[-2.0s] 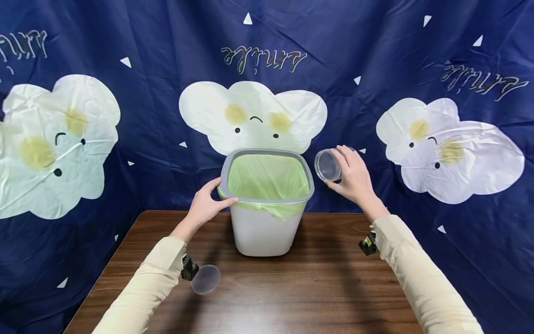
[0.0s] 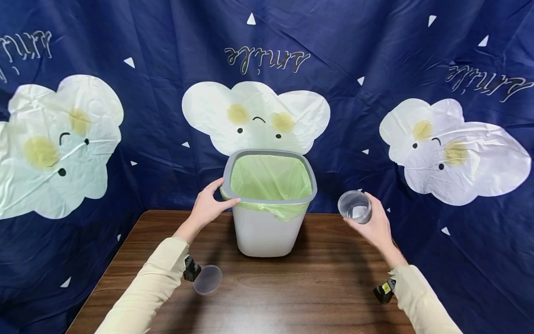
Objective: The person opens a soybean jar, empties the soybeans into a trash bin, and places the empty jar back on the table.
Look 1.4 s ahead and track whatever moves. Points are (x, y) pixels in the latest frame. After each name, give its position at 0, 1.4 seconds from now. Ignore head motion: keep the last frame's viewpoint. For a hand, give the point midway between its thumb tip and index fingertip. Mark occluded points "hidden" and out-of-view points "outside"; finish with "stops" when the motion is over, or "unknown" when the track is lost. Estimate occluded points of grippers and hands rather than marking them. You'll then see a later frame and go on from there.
clear plastic jar: (355, 207) (336, 253)
right hand: (350, 207) (333, 249)

